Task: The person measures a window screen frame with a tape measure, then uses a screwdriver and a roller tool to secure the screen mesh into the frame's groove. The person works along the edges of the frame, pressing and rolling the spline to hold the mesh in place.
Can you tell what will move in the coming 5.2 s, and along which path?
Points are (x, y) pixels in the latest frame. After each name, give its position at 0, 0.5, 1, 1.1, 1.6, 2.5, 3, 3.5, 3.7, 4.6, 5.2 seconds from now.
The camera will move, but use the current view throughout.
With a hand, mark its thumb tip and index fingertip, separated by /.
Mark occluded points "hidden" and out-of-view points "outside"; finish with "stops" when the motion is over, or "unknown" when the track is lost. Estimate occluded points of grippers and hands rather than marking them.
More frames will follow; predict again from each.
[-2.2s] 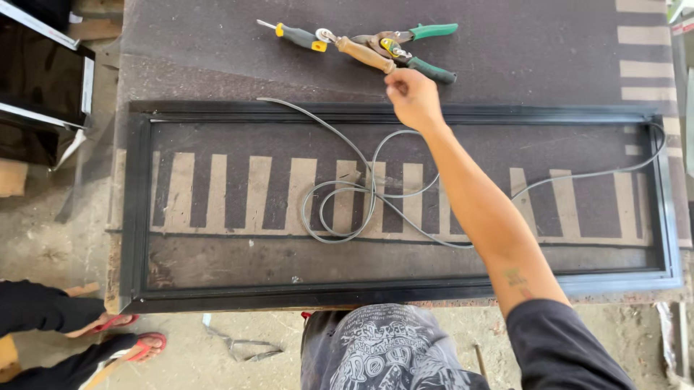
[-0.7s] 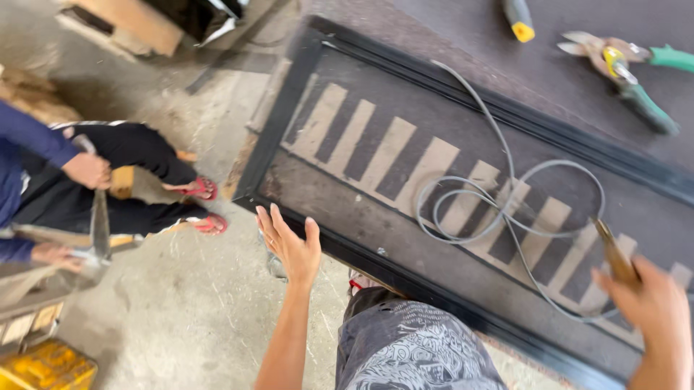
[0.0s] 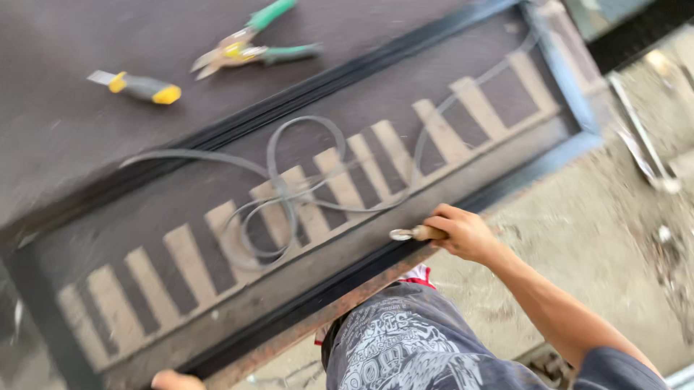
wooden-handled spline roller: (432, 232) (527, 211) (640, 130) (644, 127) (614, 119) (641, 100) (627, 107) (621, 112) (620, 115) (604, 127) (621, 117)
black rectangular screen frame: (309, 200) (490, 149) stops
dark translucent screen mesh: (309, 195) (490, 149) stops
right hand: (433, 244)/(428, 225) (513, 213)/(526, 211) (625, 129)/(633, 128) (628, 126)/(633, 124) (594, 130)/(610, 113) (645, 106)/(623, 100) (627, 114)/(606, 111) (623, 122)/(610, 112) (620, 124)/(603, 112) (599, 139)/(583, 129) (608, 132)/(595, 124)

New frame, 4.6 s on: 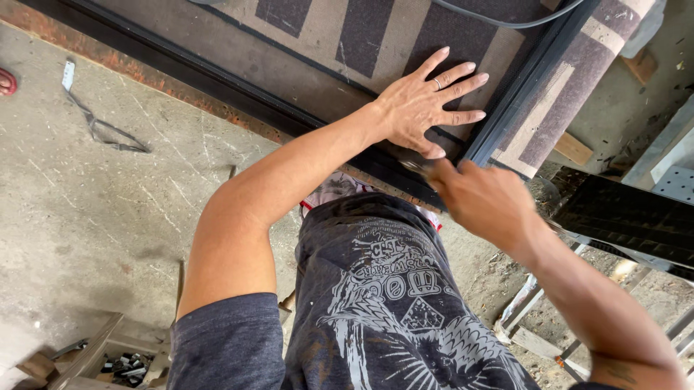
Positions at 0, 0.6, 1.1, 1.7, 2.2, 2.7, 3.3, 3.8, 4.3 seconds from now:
wooden-handled spline roller: (445, 180) (468, 189) (450, 159) outside outside stops
left hand: (438, 160)/(480, 117) (440, 160)/(480, 118) (435, 137)/(454, 92) (105, 82)/(148, 63) outside outside outside outside unknown
right hand: (425, 182)/(438, 165) (444, 189)/(453, 177) (436, 174)/(434, 144) outside outside outside outside outside unknown

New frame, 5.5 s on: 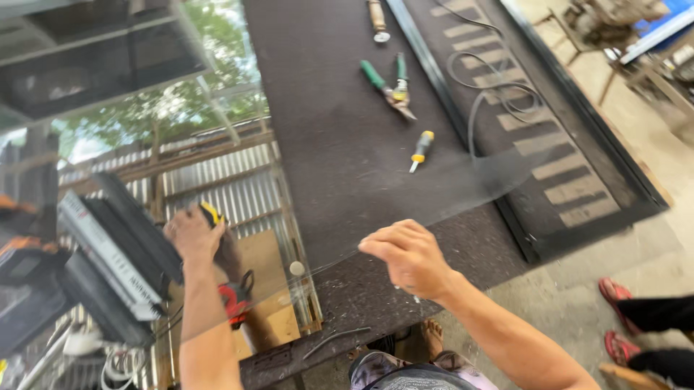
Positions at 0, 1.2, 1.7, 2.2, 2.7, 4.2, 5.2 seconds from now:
yellow and black tape measure: (210, 217) (635, 359) (580, 325) (568, 309) (557, 296) (532, 308) (621, 228)
dark translucent screen mesh: (434, 195) (525, 101) stops
left hand: (226, 229)/(193, 210) (665, 367)/(628, 329) (588, 330)/(559, 317) (542, 368)/(515, 360) (576, 284)/(537, 281) (572, 293)/(544, 291) (603, 213)/(598, 216)
right hand: (378, 249)/(363, 248) (670, 292)/(663, 277) (586, 249)/(573, 256) (555, 77)/(554, 74) (505, 117)/(497, 108) (486, 118)/(485, 106) (647, 216)/(620, 192)

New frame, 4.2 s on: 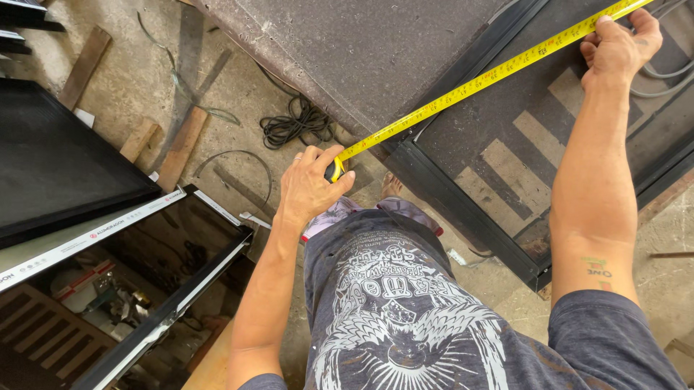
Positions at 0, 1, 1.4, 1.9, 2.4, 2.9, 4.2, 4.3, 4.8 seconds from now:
yellow and black tape measure: (335, 170) (455, 205) (497, 266) (564, 331) (599, 274) (666, 163) (518, 345) (497, 332) (477, 320)
left hand: (351, 178)/(341, 149) (478, 187)/(476, 191) (524, 240)/(513, 243) (595, 285)/(627, 249) (564, 274)/(590, 251) (551, 266)/(584, 240) (539, 278)/(598, 229) (541, 278)/(599, 226) (527, 270)/(580, 231)
right hand: (605, 19)/(632, 11) (487, 220)/(520, 192) (509, 291)/(524, 259) (577, 344)/(589, 317) (618, 279)/(618, 255) outside/(676, 147) (573, 377)/(552, 328) (552, 367)/(532, 320) (531, 350)/(511, 308)

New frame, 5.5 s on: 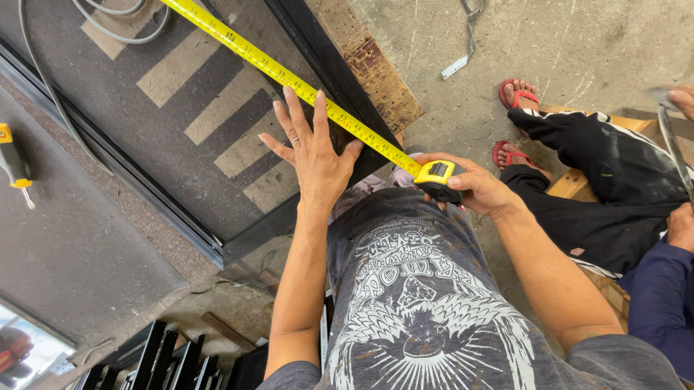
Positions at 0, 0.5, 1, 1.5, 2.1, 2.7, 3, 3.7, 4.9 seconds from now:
yellow and black tape measure: (439, 180) (439, 183) (396, 161) (367, 178) (278, 263) (193, 285) stops
black rectangular screen frame: (184, 87) (184, 87) (184, 87) (184, 87) (184, 87) (207, 81) (128, 7) outside outside
dark translucent screen mesh: (179, 103) (179, 103) (179, 103) (179, 103) (179, 103) (185, 125) (148, 25) outside outside
left hand: (362, 147)/(321, 95) (356, 147)/(309, 98) (279, 122)/(288, 104) (263, 184)/(280, 169) (229, 280)/(222, 262) (151, 255)/(121, 252) (87, 145)/(56, 138) (73, 110)/(36, 103) outside
right hand: (451, 183)/(416, 161) (448, 199)/(414, 158) (393, 206)/(363, 149) (358, 228)/(327, 189) (363, 193)/(338, 162) (387, 163)/(369, 109) (381, 167)/(367, 118) (376, 163)/(366, 115) (398, 127)/(391, 96)

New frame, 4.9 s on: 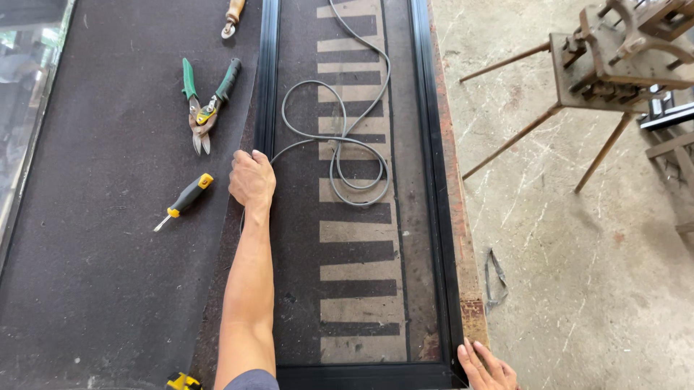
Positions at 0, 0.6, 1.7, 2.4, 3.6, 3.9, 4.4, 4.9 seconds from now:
black rectangular screen frame: (349, 152) (346, 160) (346, 148) (330, 148) stops
dark translucent screen mesh: (342, 157) (338, 165) (338, 153) (322, 153) stops
left hand: (256, 150)/(248, 160) (255, 157)/(250, 166) (264, 167)/(252, 167) (454, 324)/(434, 299) (499, 65)/(477, 54) outside outside (428, 40)/(433, 57)
right hand: (455, 372)/(462, 345) (469, 370)/(461, 348) (449, 389)/(466, 346) outside/(476, 353) (523, 53)/(519, 57) outside outside outside

